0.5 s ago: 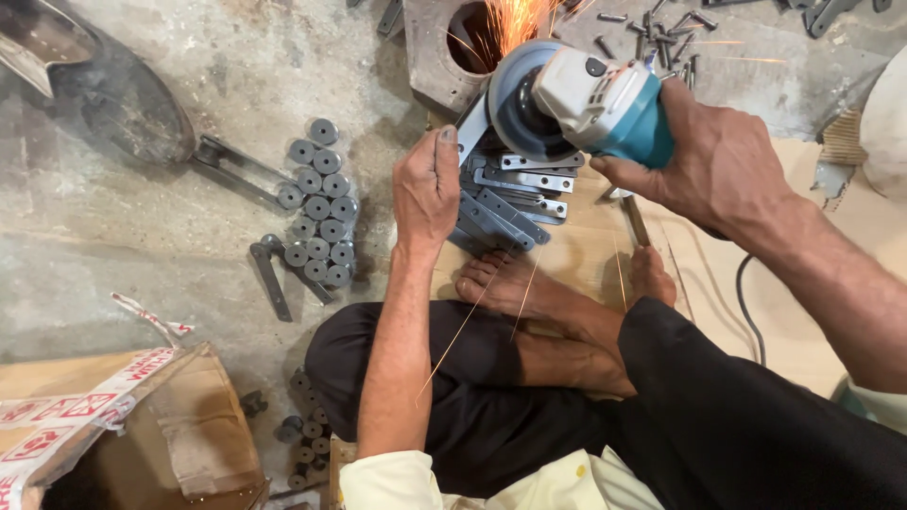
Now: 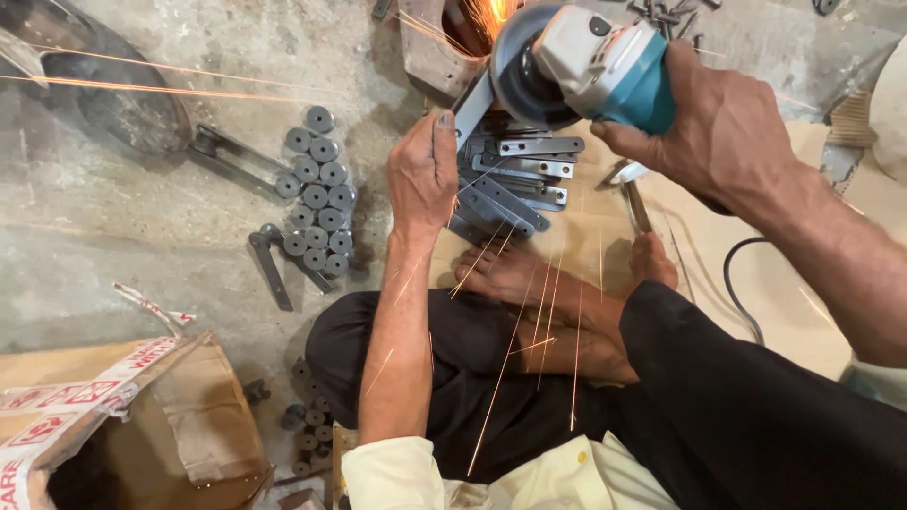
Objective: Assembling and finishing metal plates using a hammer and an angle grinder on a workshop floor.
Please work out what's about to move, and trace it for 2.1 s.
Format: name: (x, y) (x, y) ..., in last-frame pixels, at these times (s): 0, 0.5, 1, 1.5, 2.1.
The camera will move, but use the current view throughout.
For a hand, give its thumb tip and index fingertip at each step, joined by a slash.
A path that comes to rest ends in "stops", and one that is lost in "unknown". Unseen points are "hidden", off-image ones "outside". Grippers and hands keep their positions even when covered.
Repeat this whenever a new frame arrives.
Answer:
teal and grey angle grinder: (592, 68) (591, 87) (589, 84) (591, 84) (621, 78)
right hand: (608, 147)/(660, 77) (606, 150)/(660, 82) (600, 153)/(654, 73) (605, 153)/(652, 64) (628, 139)/(689, 85)

